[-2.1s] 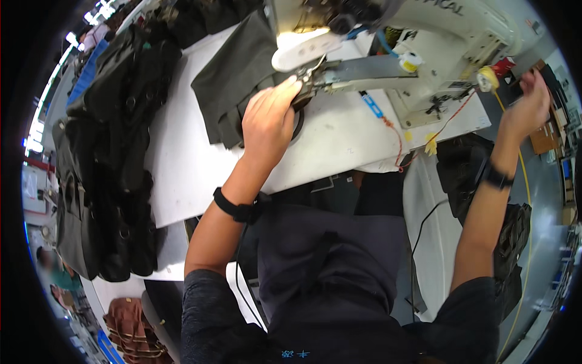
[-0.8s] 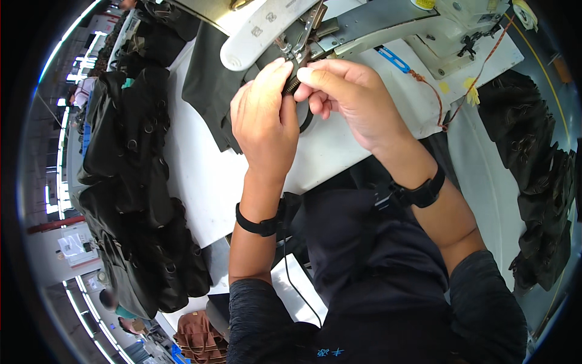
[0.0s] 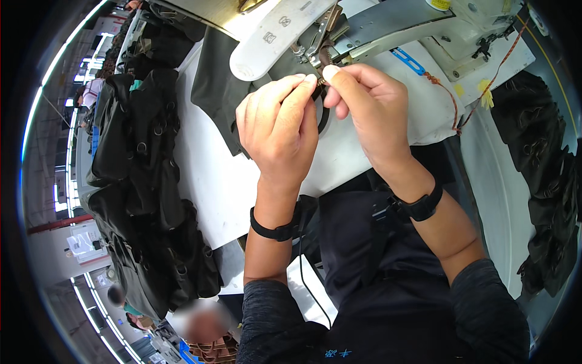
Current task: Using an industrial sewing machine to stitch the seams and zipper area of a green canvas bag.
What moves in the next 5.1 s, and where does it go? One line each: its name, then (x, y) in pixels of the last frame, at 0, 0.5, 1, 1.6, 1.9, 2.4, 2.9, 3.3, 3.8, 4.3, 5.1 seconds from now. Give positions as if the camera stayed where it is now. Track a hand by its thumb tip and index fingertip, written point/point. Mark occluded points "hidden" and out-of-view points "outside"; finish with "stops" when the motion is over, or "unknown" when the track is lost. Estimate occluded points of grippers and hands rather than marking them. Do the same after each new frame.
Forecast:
green canvas bag: (223, 96) (225, 96) (222, 92) (219, 93) (221, 92) (228, 92) (223, 96) (223, 100) (222, 77) (278, 166) (317, 173)
hinged metal sewing guide: (329, 23) (329, 23) (329, 23) (329, 23) (329, 23) (326, 25) (327, 21) (326, 24) (321, 30) (306, 43) (328, 25)
left hand: (306, 95)/(312, 83) (300, 93)/(306, 80) (297, 89)/(303, 74) (298, 85)/(301, 74) (299, 81)/(302, 70) (298, 84)/(299, 75) (296, 81)/(300, 72) (295, 79)/(299, 71) (278, 75)/(287, 60) (282, 90)/(277, 75) (275, 66)/(275, 62)
right hand: (330, 72)/(324, 86) (320, 72)/(314, 82) (319, 66)/(314, 81) (317, 62)/(315, 77) (323, 56)/(336, 74) (316, 37)/(317, 53) (312, 38)/(316, 55) (321, 45)/(335, 55) (317, 39)/(328, 53) (318, 38)/(321, 53) (353, 83)/(330, 86)

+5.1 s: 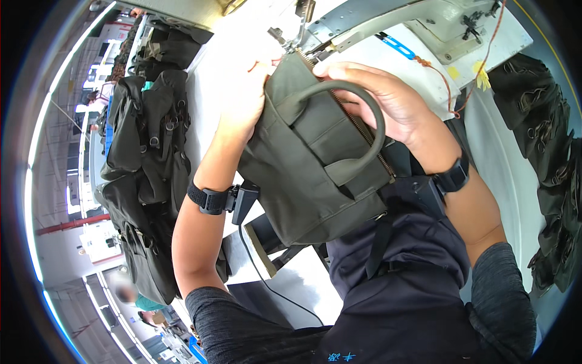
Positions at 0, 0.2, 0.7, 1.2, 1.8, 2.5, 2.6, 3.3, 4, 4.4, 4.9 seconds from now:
green canvas bag: (314, 155) (311, 155) (306, 153) (302, 149) (309, 150) (307, 145) (308, 146) (302, 145) (321, 161) (292, 150) (296, 150)
left hand: (272, 59)/(273, 56) (280, 71)/(273, 60) (281, 66)/(281, 58) (280, 65)/(278, 62) (292, 66)/(284, 60) (296, 72)/(287, 54) (296, 74)/(287, 55) (294, 67)/(284, 47) (293, 190)/(285, 168) (348, 177)/(349, 164) (355, 168)/(358, 165)
right hand: (341, 68)/(322, 73) (327, 67)/(308, 76) (310, 71)/(317, 91) (304, 74)/(307, 86) (326, 90)/(320, 93) (320, 88)/(314, 93) (320, 88)/(314, 93) (326, 85)/(314, 82) (361, 120)/(374, 140) (359, 141)/(366, 160) (368, 149)/(371, 170)

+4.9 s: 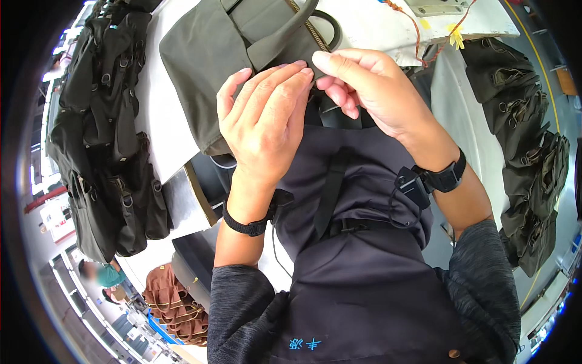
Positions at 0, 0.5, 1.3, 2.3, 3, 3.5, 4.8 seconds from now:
green canvas bag: (236, 55) (239, 61) (258, 69) (232, 9) (211, 6) (198, 2) (197, 14)
left hand: (301, 81)/(304, 73) (302, 85)/(308, 83) (227, 41)/(220, 30) (281, 44)/(268, 2) (264, 7)/outside (263, 5)/outside (265, 11)/outside
right hand: (317, 55)/(320, 85) (314, 61)/(319, 89) (312, 62)/(324, 88) (309, 66)/(315, 102) (288, 22)/(302, 53) (282, 16)/(297, 45) outside

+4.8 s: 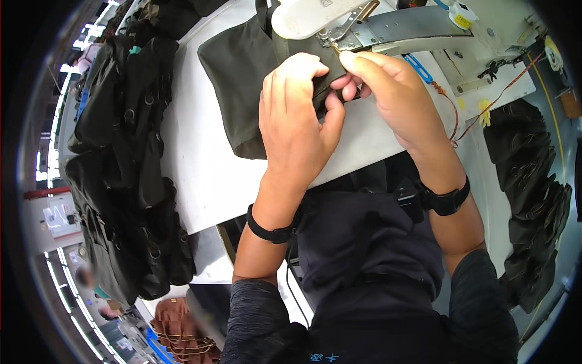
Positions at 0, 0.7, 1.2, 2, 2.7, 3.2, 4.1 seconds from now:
green canvas bag: (255, 82) (252, 72) (237, 66) (239, 67) (233, 67) (266, 96) (298, 151)
hinged metal sewing guide: (366, 12) hidden hidden (358, 16) (360, 13) (340, 21) (362, 9)
left hand: (328, 91)/(319, 64) (316, 83)/(322, 68) (314, 78)/(320, 62) (310, 62)/(312, 52) (310, 54)/(314, 48) (296, 32)/(293, 30) (314, 59)/(316, 52)
right hand: (341, 58)/(333, 80) (347, 69)/(336, 89) (341, 61)/(331, 77) (347, 29)/(339, 40) (345, 32)/(346, 42) (346, 35)/(348, 43) (347, 82)/(329, 81)

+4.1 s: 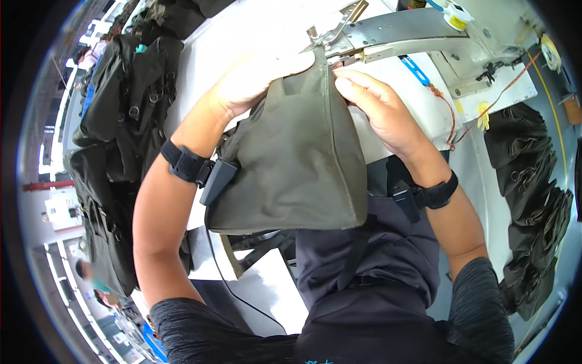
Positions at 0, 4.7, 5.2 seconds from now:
green canvas bag: (293, 150) (324, 153) (321, 162)
left hand: (309, 61)/(311, 55) (304, 54)/(310, 49) (277, 61)/(277, 55)

